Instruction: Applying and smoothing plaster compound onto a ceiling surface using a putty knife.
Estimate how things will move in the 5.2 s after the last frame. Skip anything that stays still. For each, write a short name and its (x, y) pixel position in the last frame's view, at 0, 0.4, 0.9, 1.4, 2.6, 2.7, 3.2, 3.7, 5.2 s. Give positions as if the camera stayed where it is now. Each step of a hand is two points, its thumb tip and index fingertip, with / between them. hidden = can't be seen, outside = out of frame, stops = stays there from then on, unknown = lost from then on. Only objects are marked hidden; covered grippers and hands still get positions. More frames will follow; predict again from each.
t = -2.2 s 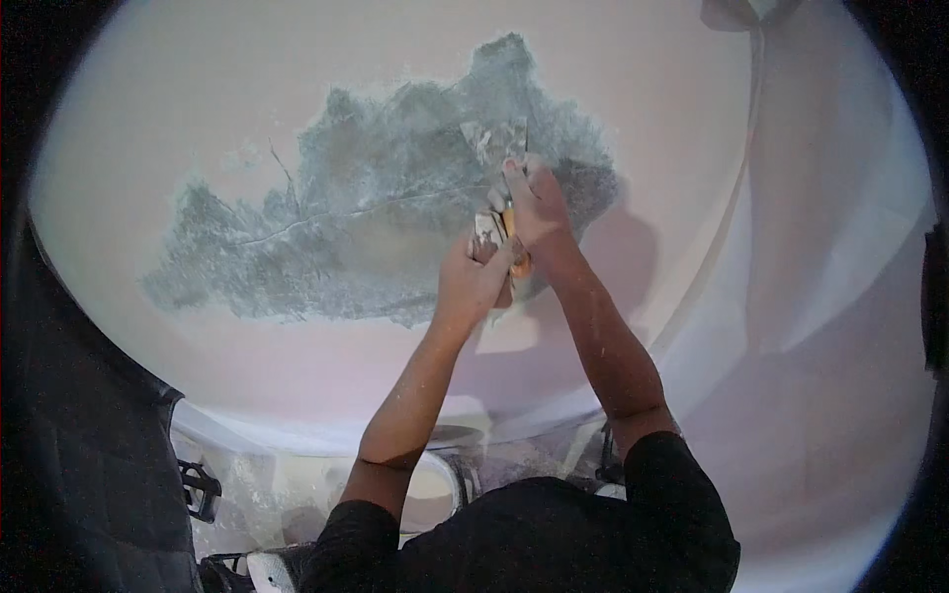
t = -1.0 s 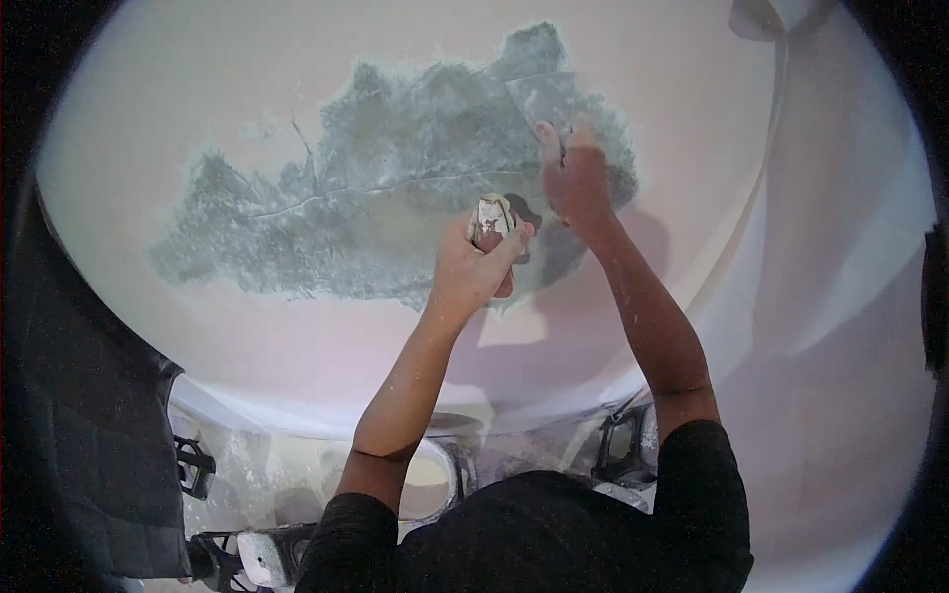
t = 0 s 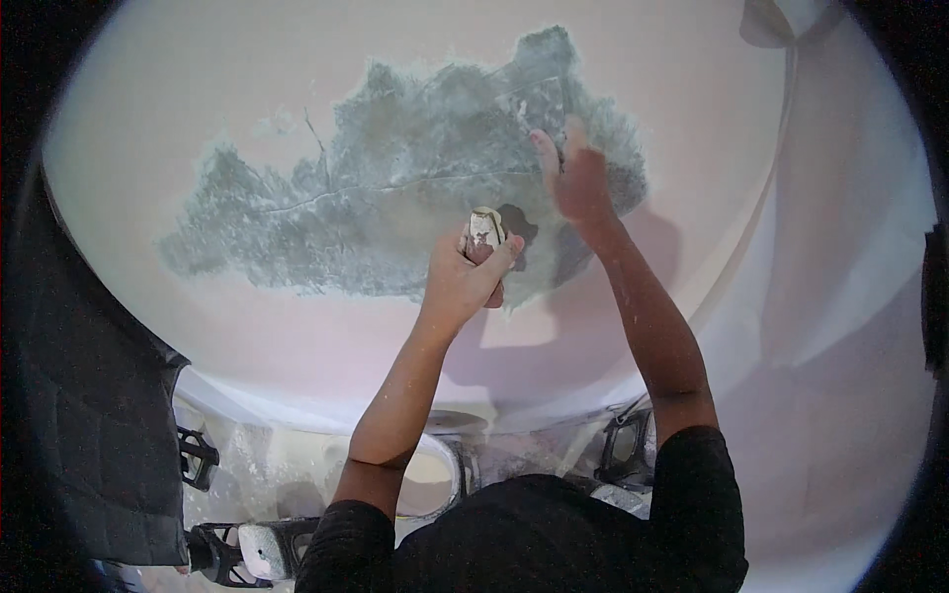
putty knife with orange handle: (555, 139) (570, 134) (541, 142) (560, 136) (547, 275) (553, 260) (581, 197) (569, 169) (570, 162)
folded sandpaper: (485, 240) (496, 237) (498, 234) (495, 234) (531, 333) (537, 323) (564, 271) (556, 247) (549, 238)
left hand: (518, 237)/(500, 251) (528, 238)/(510, 249) (528, 240)/(514, 248) (524, 238)/(514, 247) (547, 326)/(545, 326) (553, 319)/(549, 318) (585, 261)/(582, 269) (577, 239)/(574, 247) (576, 229)/(565, 236)
right hand: (539, 133)/(559, 131) (545, 129)/(568, 128) (534, 136)/(554, 127) (534, 135)/(557, 132) (540, 261)/(543, 264) (547, 253)/(552, 255) (574, 193)/(576, 195) (559, 162)/(565, 166) (560, 147)/(567, 161)

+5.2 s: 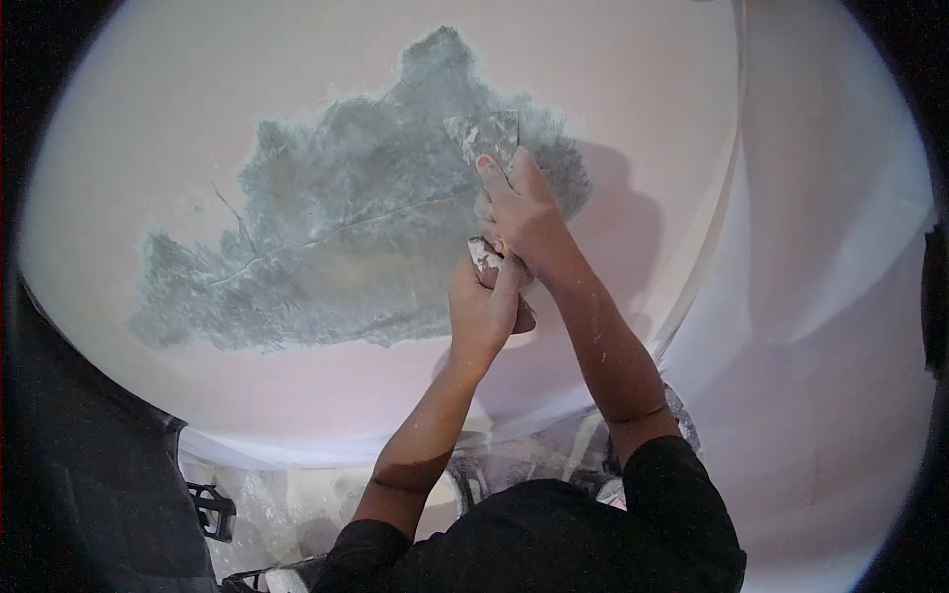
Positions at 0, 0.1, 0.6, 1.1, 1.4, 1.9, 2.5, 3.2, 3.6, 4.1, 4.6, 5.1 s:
putty knife with orange handle: (494, 175) (492, 171) (493, 182) (498, 179) (493, 180) (489, 178) (488, 180) (484, 181) (485, 175) (489, 176) (516, 196) (516, 191)
folded sandpaper: (485, 264) (484, 261) (484, 264) (494, 259) (489, 259) (482, 258) (482, 261) (478, 259) (479, 252) (484, 252) (516, 263) (516, 264)
left hand: (512, 249)/(503, 257) (511, 248)/(504, 255) (512, 249)/(510, 258) (520, 246)/(520, 255) (514, 246)/(515, 252) (506, 242)/(507, 248) (509, 242)/(511, 252) (509, 245)/(508, 255) (508, 239)/(510, 245) (514, 243)/(514, 251) (543, 257)/(541, 261) (545, 253)/(541, 255)
right hand: (479, 161)/(492, 173) (478, 158)/(492, 171) (502, 124)/(474, 157) (499, 120)/(498, 162) (495, 120)/(498, 161) (492, 119)/(490, 156) (488, 118)/(492, 155) (486, 121)/(491, 160) (490, 114)/(492, 156) (491, 117)/(494, 156) (511, 141)/(516, 183) (507, 135)/(515, 180)

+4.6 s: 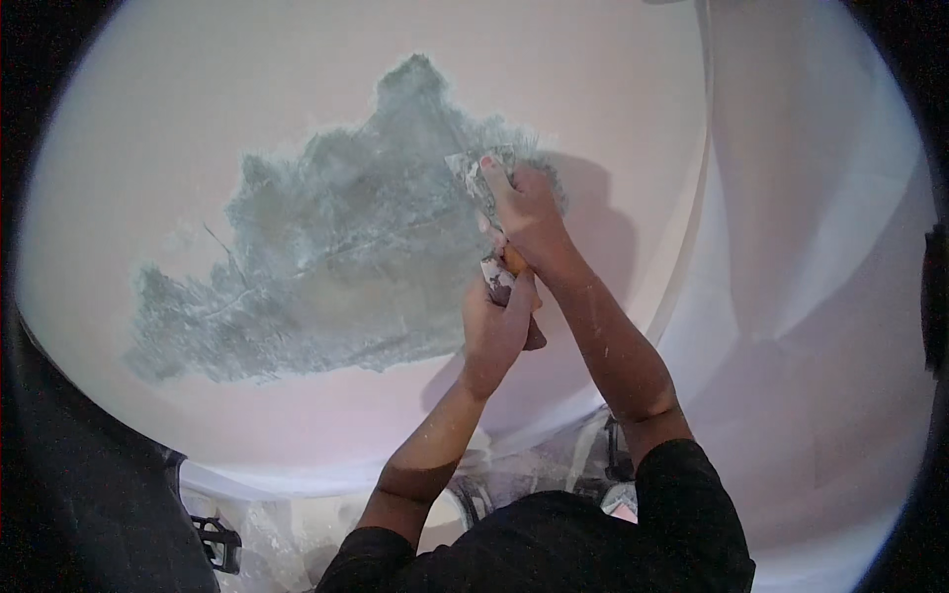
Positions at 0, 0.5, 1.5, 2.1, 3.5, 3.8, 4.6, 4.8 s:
folded sandpaper: (498, 282) (498, 283) (512, 275) (509, 270) (456, 270) (462, 266) (467, 264) (468, 260)
left hand: (524, 273)/(522, 278) (525, 270)/(522, 272) (535, 269)/(533, 271) (535, 270)/(532, 269) (480, 272)/(474, 284) (487, 268)/(480, 277) stops
right hand: (485, 163)/(493, 204) (481, 158)/(492, 201) (499, 153)/(504, 194) (507, 153)/(512, 191) (505, 161)/(480, 195) (509, 160)/(484, 196) (502, 162)/(484, 192) (503, 161)/(487, 186)

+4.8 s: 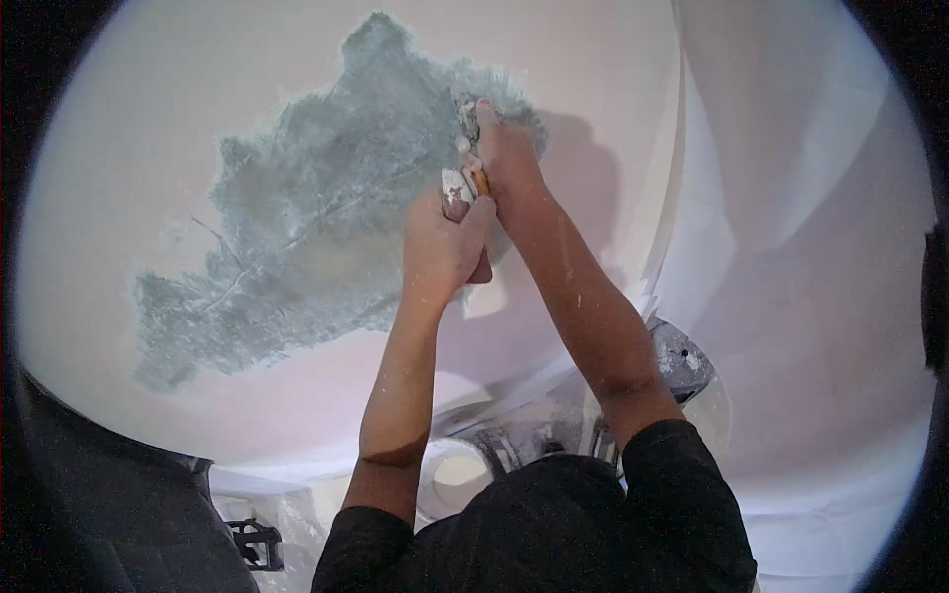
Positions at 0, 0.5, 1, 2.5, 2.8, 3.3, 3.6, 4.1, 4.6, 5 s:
putty knife with orange handle: (472, 145) (469, 132) (471, 136) (479, 145) (482, 139) (483, 148) (478, 150) (477, 152) (485, 129) (523, 176)
folded sandpaper: (457, 200) (456, 185) (461, 189) (470, 199) (473, 194) (473, 201) (467, 204) (469, 206) (475, 182) (523, 239)
left hand: (482, 200)/(473, 211) (482, 195)/(478, 207) (487, 194)/(482, 206) (493, 199)/(490, 202) (499, 196)/(497, 196) (500, 201)/(498, 206) (493, 207)/(490, 209) (493, 204)/(491, 211) (498, 194)/(493, 199) (549, 227)/(545, 231)
right hand: (480, 104)/(466, 130) (480, 94)/(464, 128) (480, 88)/(467, 121) (489, 95)/(474, 132) (491, 95)/(480, 125) (491, 96)/(481, 133) (487, 101)/(474, 136) (485, 102)/(476, 136) (492, 90)/(480, 126) (512, 139)/(512, 162)

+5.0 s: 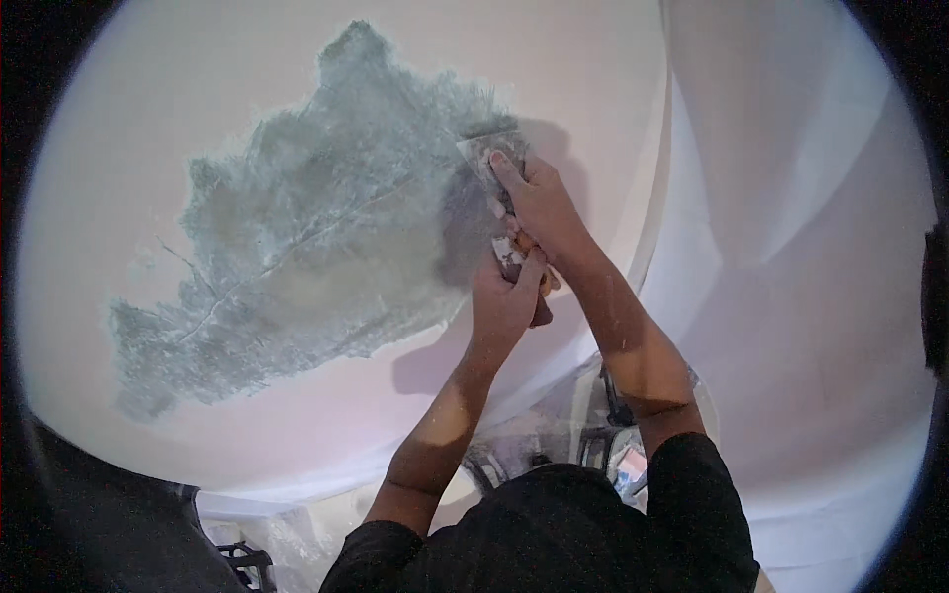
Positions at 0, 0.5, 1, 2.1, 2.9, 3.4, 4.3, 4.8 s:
putty knife with orange handle: (507, 196) (520, 156) (515, 107) (519, 89) (464, 175) (428, 262) (411, 296) (421, 341)
folded sandpaper: (509, 262) (548, 225) (510, 230) (497, 239) (458, 276) (429, 354) (400, 382) (410, 391)
left hand: (535, 249)/(530, 253) (568, 218)/(565, 215) (534, 222)/(532, 214) (526, 236)/(522, 234) (482, 269)/(477, 260) (449, 333)/(433, 333) (433, 364)/(419, 366) (436, 376)/(425, 372)
right hand: (495, 156)/(494, 181) (498, 129)/(508, 137) (486, 106)/(502, 96) (483, 97)/(505, 83) (450, 166)/(456, 171) (418, 232)/(427, 171) (467, 161)/(471, 165) (487, 251)/(491, 247)

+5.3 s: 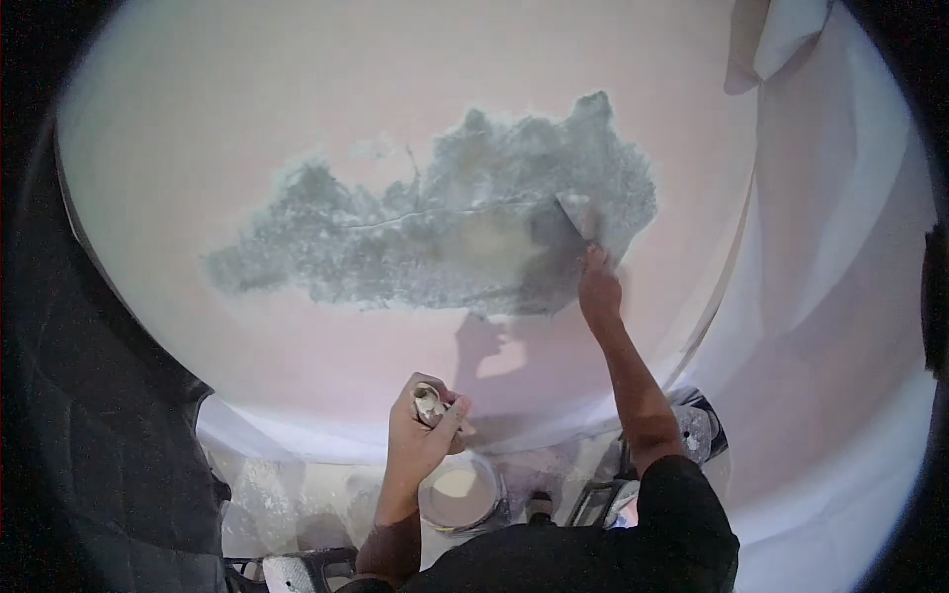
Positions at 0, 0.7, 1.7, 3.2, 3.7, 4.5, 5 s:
putty knife with orange handle: (586, 242) (525, 337) (553, 244) (591, 199) (615, 208) (620, 212) (624, 216)
folded sandpaper: (430, 406) (369, 474) (447, 404) (585, 254) (590, 256) (594, 255) (602, 250)
left hand: (466, 403)/(450, 402) (388, 473)/(386, 456) (473, 402)/(471, 401) (607, 238)/(612, 254) (615, 253)/(607, 267) (620, 253)/(616, 263) (626, 249)/(622, 262)
right hand: (586, 262)/(596, 249) (522, 363)/(517, 359) (548, 213)/(542, 222) (585, 166)/(585, 185) (619, 180)/(613, 189) (624, 190)/(618, 200) (623, 193)/(620, 202)

